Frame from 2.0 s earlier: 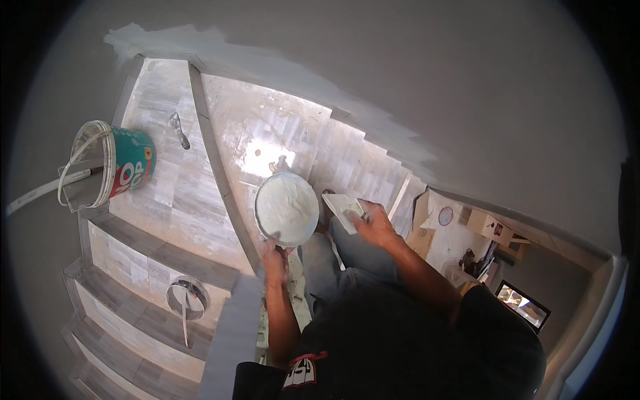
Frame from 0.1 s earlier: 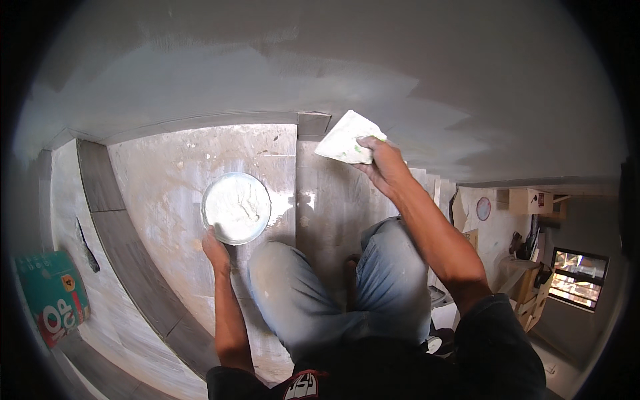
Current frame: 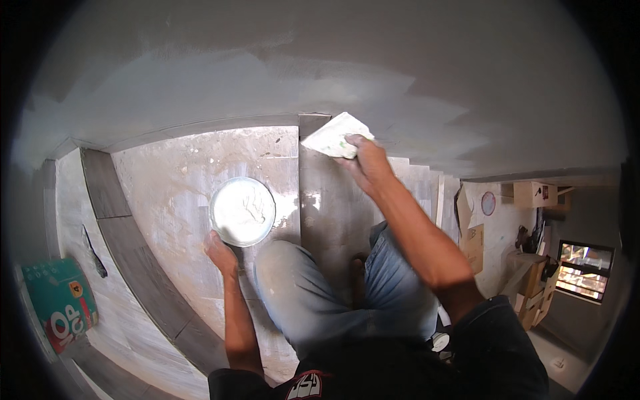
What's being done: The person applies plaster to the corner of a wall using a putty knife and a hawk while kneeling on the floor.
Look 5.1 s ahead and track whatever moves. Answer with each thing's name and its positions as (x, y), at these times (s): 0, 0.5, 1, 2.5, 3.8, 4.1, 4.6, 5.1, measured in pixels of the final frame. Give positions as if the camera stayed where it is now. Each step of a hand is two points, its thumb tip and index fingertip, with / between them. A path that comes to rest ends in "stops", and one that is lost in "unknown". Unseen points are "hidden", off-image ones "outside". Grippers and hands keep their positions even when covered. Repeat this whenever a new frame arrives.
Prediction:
wide plaster-covered putty knife: (337, 137) (300, 129) (293, 127) (304, 126) (293, 118) (296, 121) (290, 118) (307, 118)
left hand: (215, 233)/(215, 232) (226, 246)/(211, 243) stops
right hand: (348, 135)/(344, 132) (300, 133)/(301, 131) (295, 132)/(304, 130) (306, 129)/(305, 128) (287, 122)/(304, 119) (290, 125)/(309, 124) (290, 123)/(302, 119) (308, 122)/(315, 117)

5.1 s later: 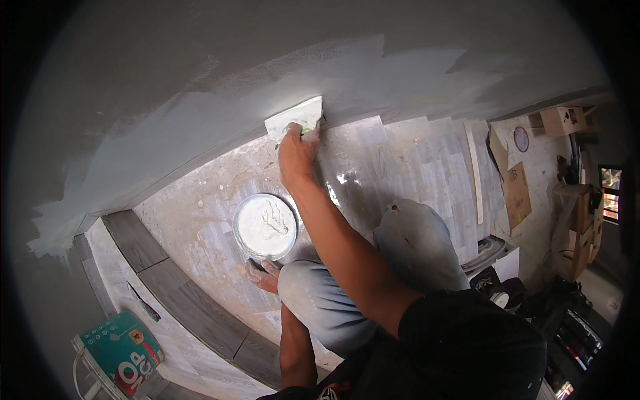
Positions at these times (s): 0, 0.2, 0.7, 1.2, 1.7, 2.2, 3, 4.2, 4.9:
wide plaster-covered putty knife: (295, 117) (297, 116) (285, 119) (296, 124) (296, 114) (284, 133) (284, 130) (308, 129) (365, 108)
right hand: (297, 122)/(305, 112) (296, 122)/(304, 112) (284, 127)/(300, 118) (286, 131)/(315, 117) (290, 120)/(304, 112) (283, 137)/(286, 133) (284, 131)/(289, 128) (309, 131)/(316, 121) (386, 114)/(365, 97)

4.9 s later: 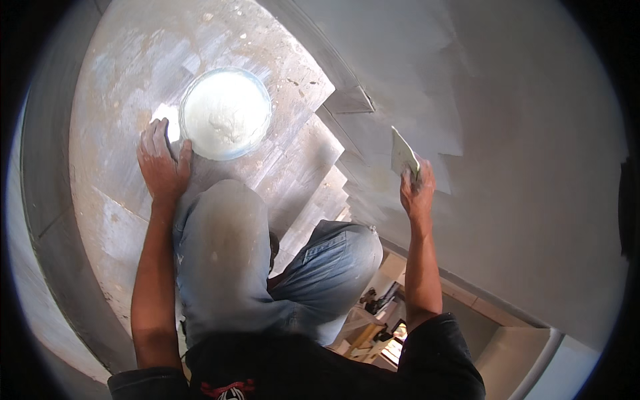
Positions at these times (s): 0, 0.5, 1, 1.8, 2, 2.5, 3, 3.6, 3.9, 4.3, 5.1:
wide plaster-covered putty knife: (403, 155) (308, 127) (272, 118) (313, 116) (373, 124) (387, 119) (383, 113) (387, 121) (385, 120) (382, 113) (380, 114)
right hand: (407, 172)/(414, 154) (318, 128)/(324, 116) (275, 116)/(284, 105) (326, 129)/(323, 114) (381, 141)/(384, 128) (394, 131)/(397, 122) (391, 123)/(394, 114) (390, 131)/(397, 123) (390, 132)/(397, 124) (389, 124)/(394, 118) (386, 129)/(392, 121)

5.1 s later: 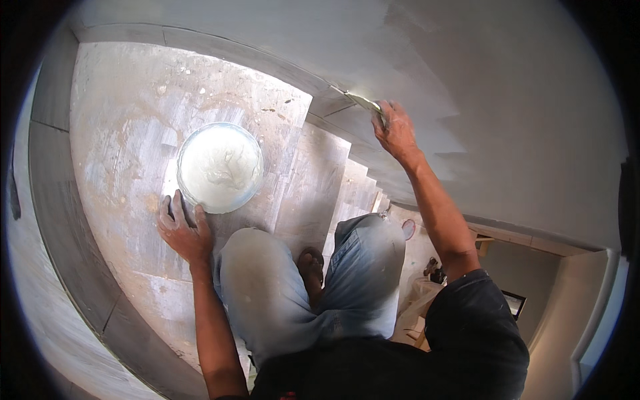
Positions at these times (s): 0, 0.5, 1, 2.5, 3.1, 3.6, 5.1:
wide plaster-covered putty knife: (364, 103) (366, 106) (286, 155) (246, 154) (249, 154) (253, 141) (365, 102)
right hand: (376, 116)/(378, 106) (373, 122)/(376, 110) (293, 157)/(296, 147) (255, 158)/(257, 147) (262, 157)/(257, 147) (278, 154)/(263, 139) (376, 114)/(379, 103)

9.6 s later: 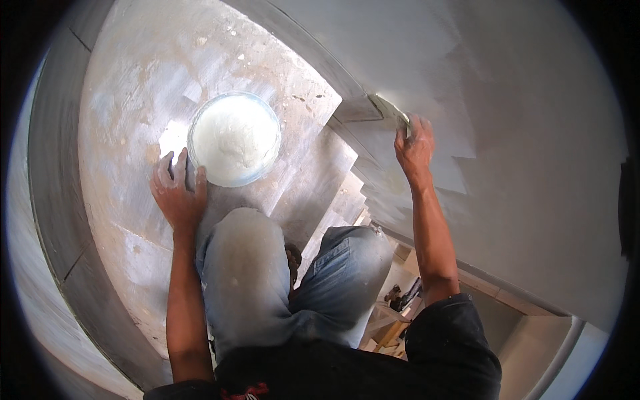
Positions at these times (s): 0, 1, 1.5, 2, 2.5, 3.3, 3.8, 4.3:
wide plaster-covered putty knife: (393, 113) (349, 102) (344, 91) (356, 84) (347, 90) (351, 87) (351, 87) (364, 105)
left hand: (199, 168)/(183, 150) (185, 165)/(164, 143) (182, 165)/(159, 145) unknown
right hand: (403, 127)/(405, 117) (351, 111)/(347, 110) (347, 96)/(347, 105) (362, 81)/(360, 94) (351, 93)/(346, 102) (353, 90)/(350, 91) (349, 94)/(345, 97) (367, 112)/(362, 107)

